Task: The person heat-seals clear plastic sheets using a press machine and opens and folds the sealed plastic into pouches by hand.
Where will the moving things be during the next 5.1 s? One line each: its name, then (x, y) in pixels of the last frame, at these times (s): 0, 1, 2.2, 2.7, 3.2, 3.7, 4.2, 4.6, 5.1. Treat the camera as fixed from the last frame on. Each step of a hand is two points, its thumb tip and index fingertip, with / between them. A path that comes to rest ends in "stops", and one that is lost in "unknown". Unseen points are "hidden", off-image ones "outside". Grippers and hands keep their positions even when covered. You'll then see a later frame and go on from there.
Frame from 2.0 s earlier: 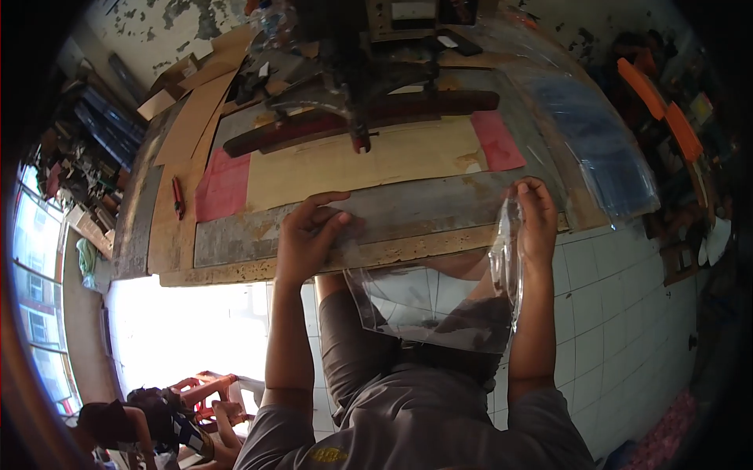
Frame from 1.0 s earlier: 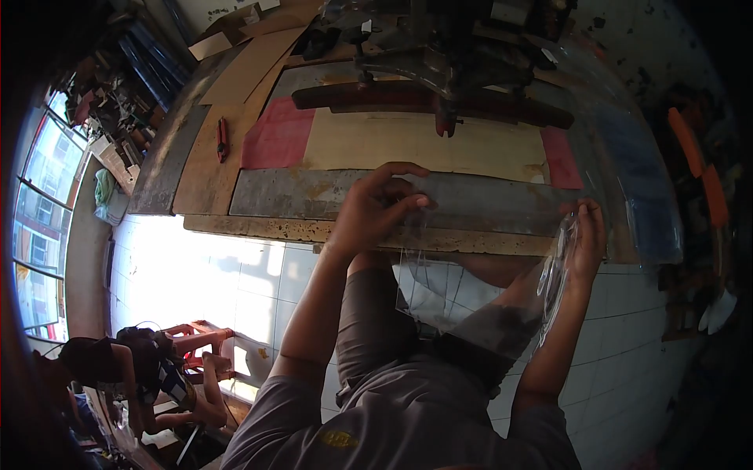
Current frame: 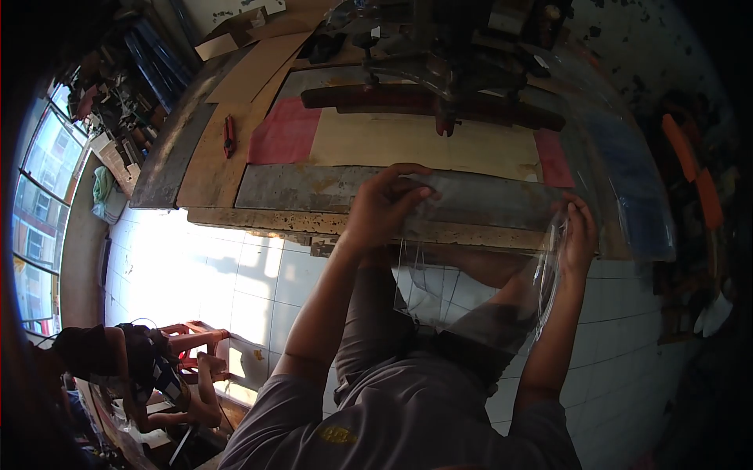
clear plastic pouch: (485, 262) (475, 257) (448, 250) (459, 261) (471, 262) (464, 250) (463, 248) (465, 254) (469, 253)
left hand: (426, 191)/(426, 172) (417, 185)/(416, 166) (351, 160)/(345, 138) (346, 174)/(337, 147) (346, 165)/(338, 137) (362, 166)/(355, 142) (374, 164)/(369, 138) (385, 168)/(395, 159) (390, 170)/(398, 165)
right hand: (573, 205)/(564, 194) (553, 227)/(555, 217) (615, 219)/(619, 193) (566, 211)/(564, 199) (590, 209)/(585, 201) (578, 198)/(574, 191) (573, 194)/(568, 193) (564, 198)/(557, 199) (563, 200)/(555, 200)

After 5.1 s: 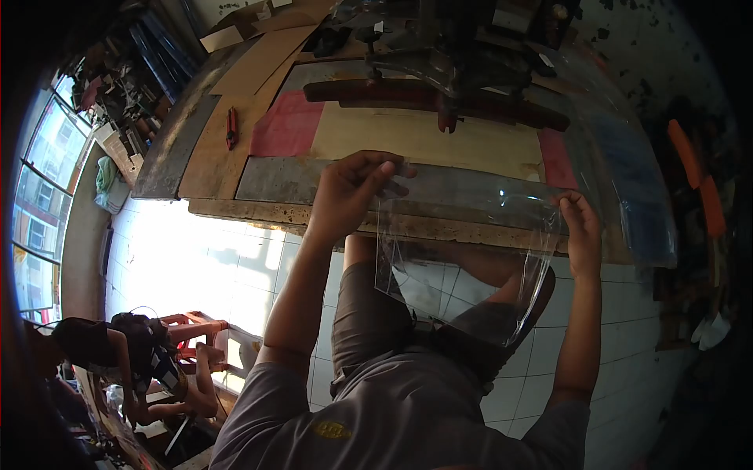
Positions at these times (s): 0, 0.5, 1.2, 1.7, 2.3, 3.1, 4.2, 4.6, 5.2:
clear plastic pouch: (467, 250) (461, 252) (456, 241) (455, 247) (456, 271) (445, 228) (440, 199) (441, 190) (442, 186)
left hand: (389, 165)/(398, 160) (381, 171)/(387, 166) (375, 220)/(370, 217) (355, 211)/(356, 206) (339, 184)/(347, 184) (370, 140)/(361, 134) (367, 140)/(373, 129) (370, 132)/(375, 121) (371, 128)/(377, 115)
right hand: (564, 201)/(557, 200) (561, 212)/(551, 209) (540, 246)/(543, 238) (545, 230)/(547, 221) (571, 218)/(558, 218) (520, 151)/(522, 153) (514, 149)/(509, 139) (513, 140)/(510, 131) (514, 140)/(511, 133)

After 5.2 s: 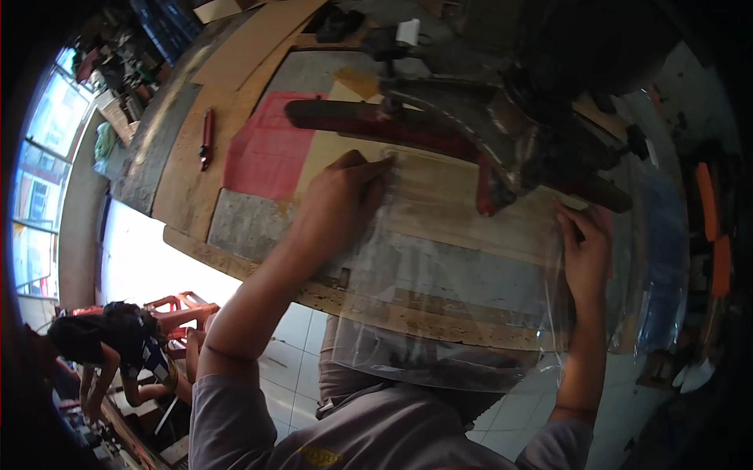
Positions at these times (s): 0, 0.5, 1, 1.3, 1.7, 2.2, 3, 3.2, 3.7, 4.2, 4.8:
left hand: (379, 180)/(390, 158) (381, 179)/(392, 158) (380, 179)/(390, 159) (381, 180)/(388, 162) (375, 183)/(386, 162) (379, 181)/(388, 161) (367, 216)/(360, 186) (374, 206)/(363, 178) (380, 193)/(367, 174) (382, 189)/(379, 170) (384, 191)/(379, 174)
right hand: (563, 218)/(563, 206) (564, 218)/(563, 205) (565, 219)/(563, 205) (564, 217)/(563, 205) (562, 219)/(560, 208) (565, 217)/(563, 207) (571, 263)/(570, 242) (572, 264)/(571, 246) (572, 258)/(576, 231) (562, 245)/(565, 219) (561, 247)/(565, 222)

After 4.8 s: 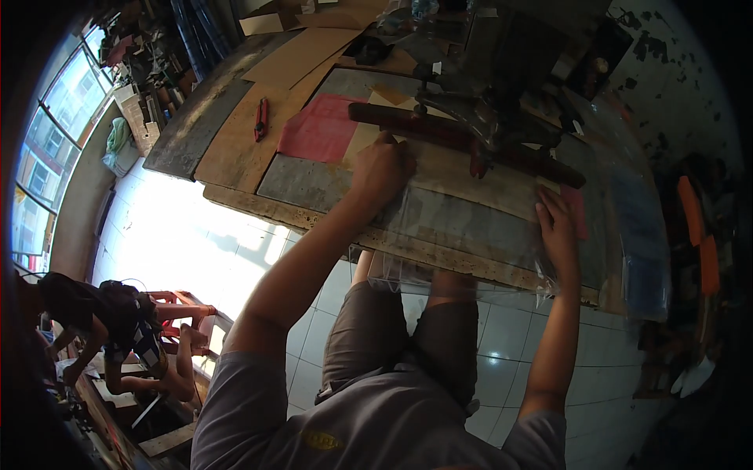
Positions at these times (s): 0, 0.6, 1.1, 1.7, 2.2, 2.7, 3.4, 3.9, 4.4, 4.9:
left hand: (411, 159)/(406, 151) (355, 225)/(355, 203) (355, 246)/(338, 220) (354, 247)/(338, 224) (362, 248)/(338, 224) stops
right hand: (539, 206)/(540, 190) (552, 237)/(553, 227) (557, 236)/(556, 231) stops

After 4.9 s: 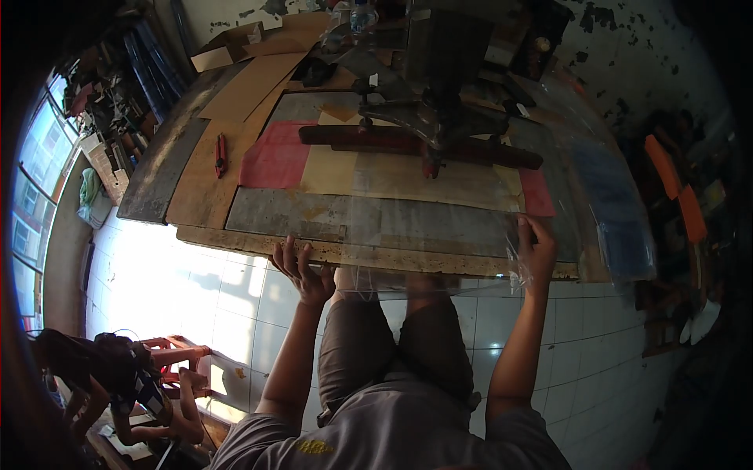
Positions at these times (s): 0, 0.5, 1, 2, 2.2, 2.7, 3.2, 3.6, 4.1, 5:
clear plastic pouch: (434, 221) (434, 218) (431, 221) (434, 249) (433, 251) (431, 253) (428, 252) (433, 247) (446, 259) hidden
left hand: (328, 263)/(306, 245) (323, 267)/(305, 244) (311, 268)/(299, 244) (365, 196)/(336, 161) (365, 197)/(339, 162) (367, 199)/(339, 159) (368, 196)/(346, 163) (369, 198)/(357, 179) (373, 223)/(369, 204) unknown
right hand: (523, 220)/(522, 218) (524, 211)/(519, 206) (506, 197)/(506, 187) (526, 229)/(531, 212) (525, 229)/(529, 213) (525, 228)/(527, 213) (522, 228)/(527, 211) (521, 231)/(533, 210) (531, 239)/(539, 225) (513, 237)/(509, 228)

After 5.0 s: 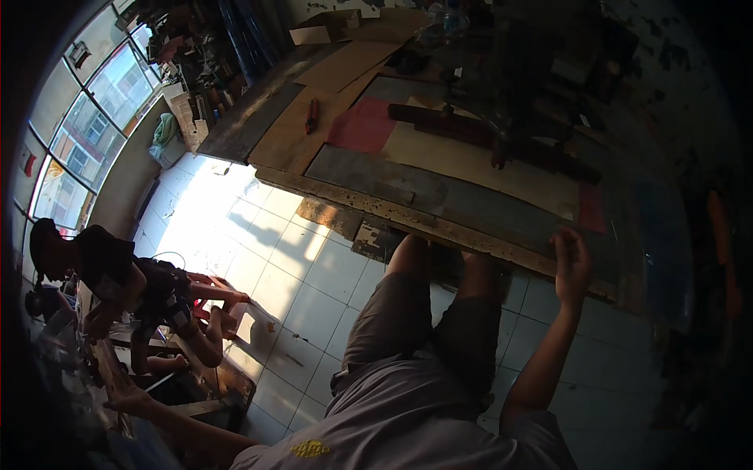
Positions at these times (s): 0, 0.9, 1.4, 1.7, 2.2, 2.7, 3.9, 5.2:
clear plastic pouch: hidden (664, 243) (662, 243) (663, 240) (664, 254) (721, 290) (659, 406) (621, 397)
left hand: (105, 386)/(99, 382) (419, 240)/(409, 216) (415, 239)/(410, 217) (413, 241)/(409, 217) (413, 242)/(410, 217) (451, 263)/(444, 231) (552, 412)/(549, 412) (481, 393)/(517, 374)
right hand: (560, 238)/(559, 230) (658, 284)/(672, 279) (658, 288)/(664, 280) (654, 296)/(663, 283) (691, 286)/(692, 280) unknown

